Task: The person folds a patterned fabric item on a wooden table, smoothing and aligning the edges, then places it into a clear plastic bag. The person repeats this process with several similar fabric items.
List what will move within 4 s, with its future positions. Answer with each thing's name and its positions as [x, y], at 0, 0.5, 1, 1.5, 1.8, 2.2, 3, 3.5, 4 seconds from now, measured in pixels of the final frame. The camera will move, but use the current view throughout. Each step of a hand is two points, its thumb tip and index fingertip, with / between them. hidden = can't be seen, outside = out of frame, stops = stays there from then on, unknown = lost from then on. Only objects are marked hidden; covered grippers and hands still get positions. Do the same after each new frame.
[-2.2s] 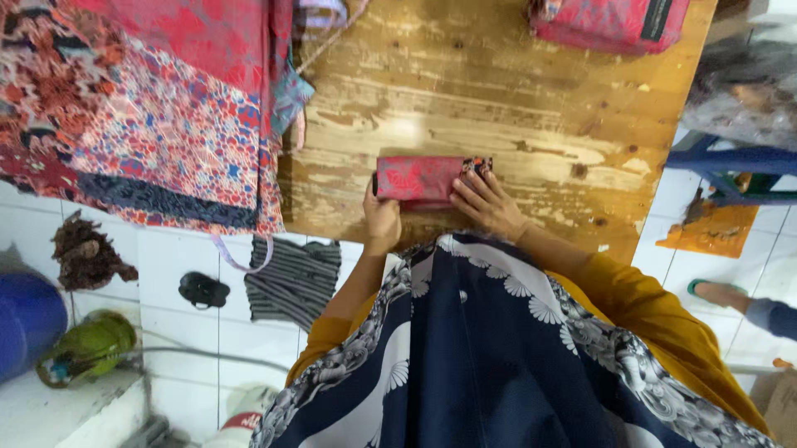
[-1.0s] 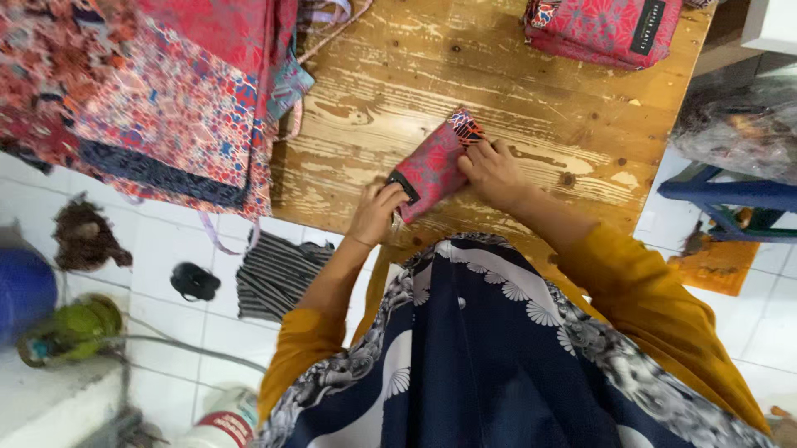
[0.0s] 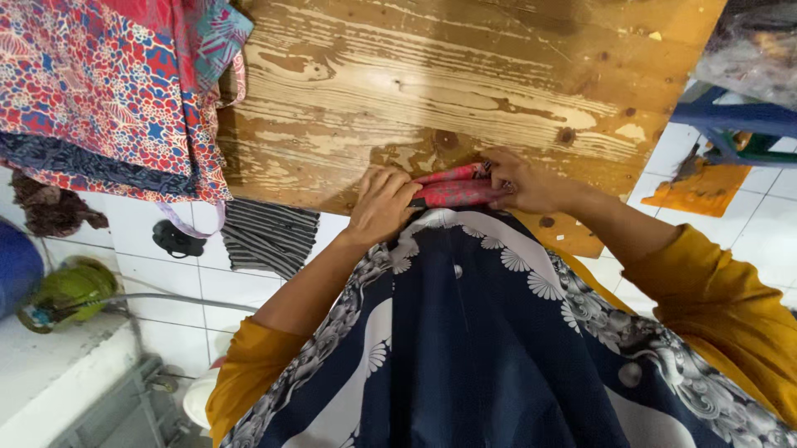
pink patchwork fabric tote bag: [453, 187] [448, 147] [452, 150] [457, 166] [444, 169] [466, 151] [602, 20] [627, 4] outside
pink patchwork fabric tote bag: [81, 50] [81, 50] [81, 50] [81, 50] [81, 50] [81, 50] [81, 50] [81, 50] outside
left hand: [421, 209]/[418, 184] [401, 151]/[405, 126] [397, 133]/[400, 125] [404, 146]/[415, 127] [410, 162]/[402, 144] [437, 121]/[439, 112] [511, 58]/[535, 44] [531, 52]/[557, 31] [190, 100]/[159, 76]
right hand: [489, 207]/[499, 192] [498, 145]/[497, 110] [489, 138]/[486, 129] [486, 155]/[473, 128] [485, 147]/[474, 123] [505, 159]/[509, 139] [613, 84]/[616, 63] [647, 49]/[636, 51] [553, 22]/[577, 38]

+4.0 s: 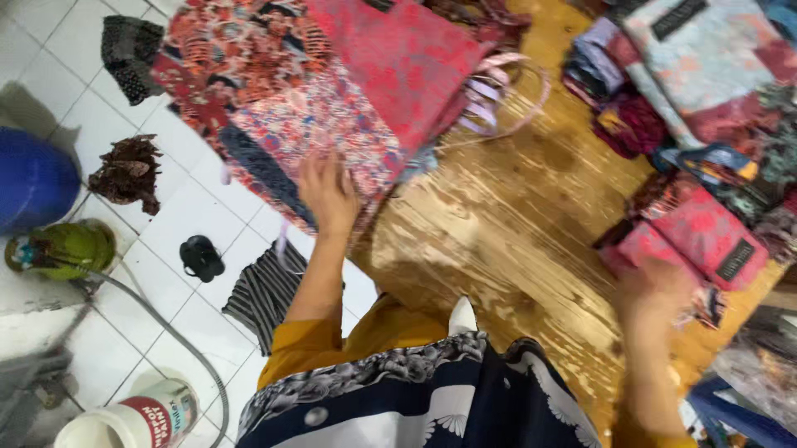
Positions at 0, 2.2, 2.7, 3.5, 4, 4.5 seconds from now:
pink patchwork fabric tote bag: [318, 77] [476, 151] [521, 245] [520, 244] [516, 254] [533, 272]
left hand: [352, 176]/[347, 155] [267, 68]/[268, 55] [379, 267]/[391, 251] [385, 224]/[379, 204] [376, 244]/[370, 228] [399, 255]/[392, 246]
right hand: [613, 266]/[626, 285] outside [579, 395]/[585, 373] [511, 399]/[523, 393] [579, 439]/[578, 430] [618, 365]/[629, 339]

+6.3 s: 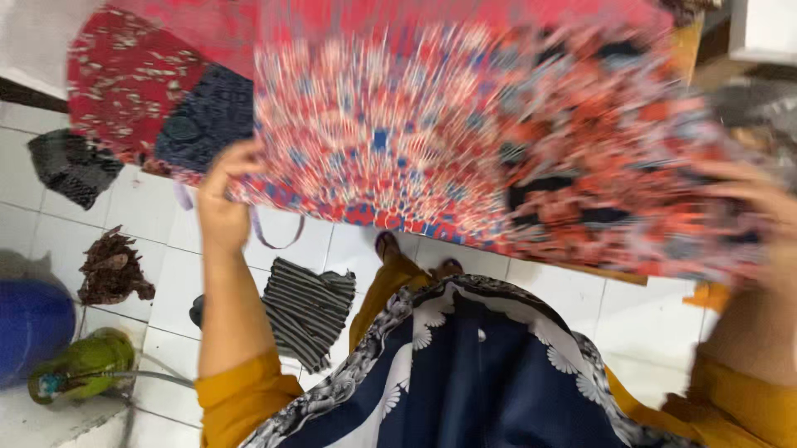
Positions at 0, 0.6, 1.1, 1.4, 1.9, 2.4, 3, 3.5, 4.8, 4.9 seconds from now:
pink patchwork fabric tote bag: [479, 131] [459, 173] [460, 165] [472, 173] [477, 166] [484, 190] [463, 182] [469, 183] [471, 176] [475, 173]
left hand: [265, 185]/[266, 167] [417, 179]/[413, 150] [430, 161]/[426, 144] [432, 188]/[429, 156] [359, 222]/[335, 215] [341, 255]/[354, 224] [334, 170]/[335, 174] [506, 181]/[512, 147] [391, 152]/[376, 125] [387, 147]/[378, 126]
right hand: [737, 208]/[713, 189] [582, 54]/[619, 12] [590, 146]/[580, 129] [559, 189]/[574, 157] [564, 278]/[538, 253] [582, 272]/[574, 248] [592, 158]/[592, 141] [594, 180]/[593, 173] [600, 144]/[635, 128] [597, 147]/[619, 134]

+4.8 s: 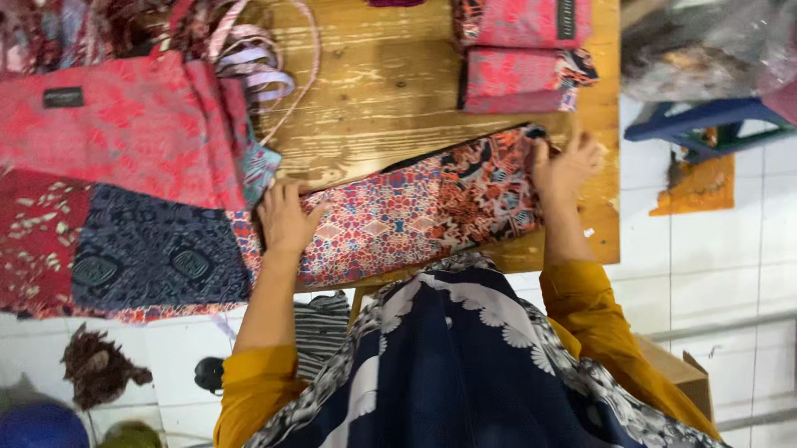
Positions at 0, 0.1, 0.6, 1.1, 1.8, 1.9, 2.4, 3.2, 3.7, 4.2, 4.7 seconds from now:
pink patchwork fabric tote bag: [417, 209] [421, 204] [415, 198] [423, 196] [414, 210] [413, 200] [376, 167] [372, 148] [367, 150] [370, 154] [367, 139]
left hand: [330, 207]/[306, 185] [325, 203]/[309, 184] [313, 178]/[310, 177] [327, 179]/[321, 171] [320, 196]/[316, 194] [301, 209]/[302, 205] [317, 255]/[317, 253] [336, 262]/[334, 261] [334, 259]/[334, 259] [334, 256]/[334, 255] [348, 254]/[344, 253]
right hand: [536, 141]/[565, 119] [534, 144]/[552, 128] [553, 141]/[550, 137] [541, 150]/[545, 148] [529, 156]/[526, 159] [538, 129]/[527, 138] [358, 18]/[365, 1] [385, 19]/[386, 11] [392, 17]/[388, 7] [352, 37]/[352, 27] [340, 79]/[324, 61]

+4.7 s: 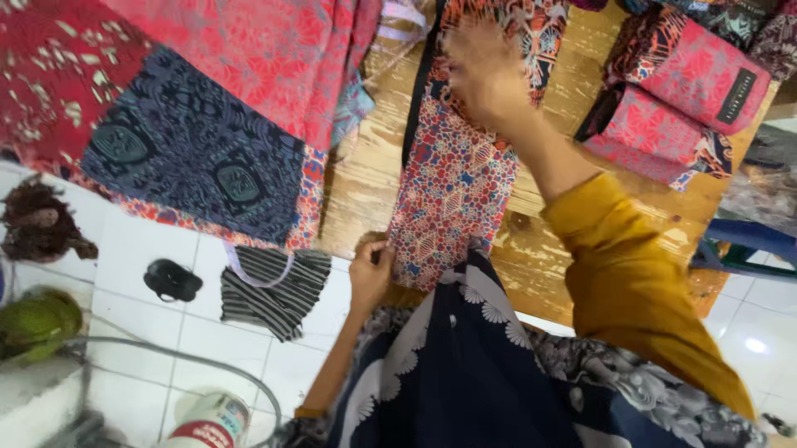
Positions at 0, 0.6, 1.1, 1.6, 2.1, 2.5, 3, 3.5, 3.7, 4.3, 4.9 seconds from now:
pink patchwork fabric tote bag: [471, 143] [463, 191] [464, 149] [468, 152] [472, 157] [481, 156] [473, 160] [473, 182] [471, 190] [467, 200] [456, 202]
left hand: [393, 246]/[387, 242] [393, 254]/[382, 253] [397, 217]/[403, 209] [417, 221]/[410, 213] [420, 255]/[419, 219] [430, 215]/[422, 197] [430, 219]/[461, 195] [452, 236]/[493, 173] [452, 240]/[492, 174] [444, 228]/[441, 192] [437, 203]/[436, 182]
right hand: [474, 69]/[470, 43] [460, 317]/[444, 284] [484, 245]/[480, 232] [494, 244]/[499, 222] [489, 247]/[474, 223] [524, 215]/[534, 198] [490, 233]/[492, 200] [499, 131]/[504, 98] [492, 138]/[488, 113] [496, 195]/[479, 167] [480, 182]/[478, 171]

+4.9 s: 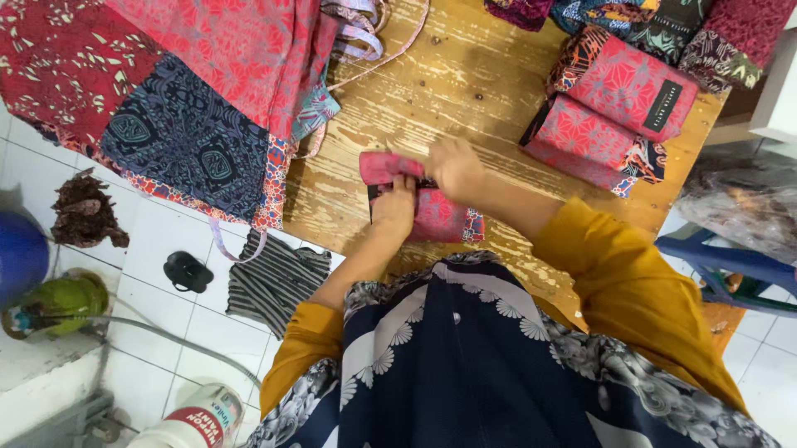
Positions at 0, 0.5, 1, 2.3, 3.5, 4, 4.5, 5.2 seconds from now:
pink patchwork fabric tote bag: [592, 147] [592, 147] [592, 147] [592, 147] [592, 147] [592, 147] [596, 150] [569, 175]
pink patchwork fabric tote bag: [421, 197] [426, 232] [427, 245] [426, 241] [446, 229] [456, 235] [621, 211] [664, 192]
left hand: [407, 199]/[407, 180] [401, 229]/[398, 223] [383, 252]/[369, 248] [388, 246]/[403, 225] [416, 207]/[422, 197] [442, 199]/[443, 193] [571, 173]/[594, 139] [556, 185]/[557, 178]
right hand: [438, 176]/[437, 167] [452, 268]/[447, 249] [452, 275]/[451, 259] [473, 252]/[469, 228] [481, 213]/[486, 200] [483, 243]/[492, 217] [616, 217]/[621, 203] [665, 202]/[665, 186]

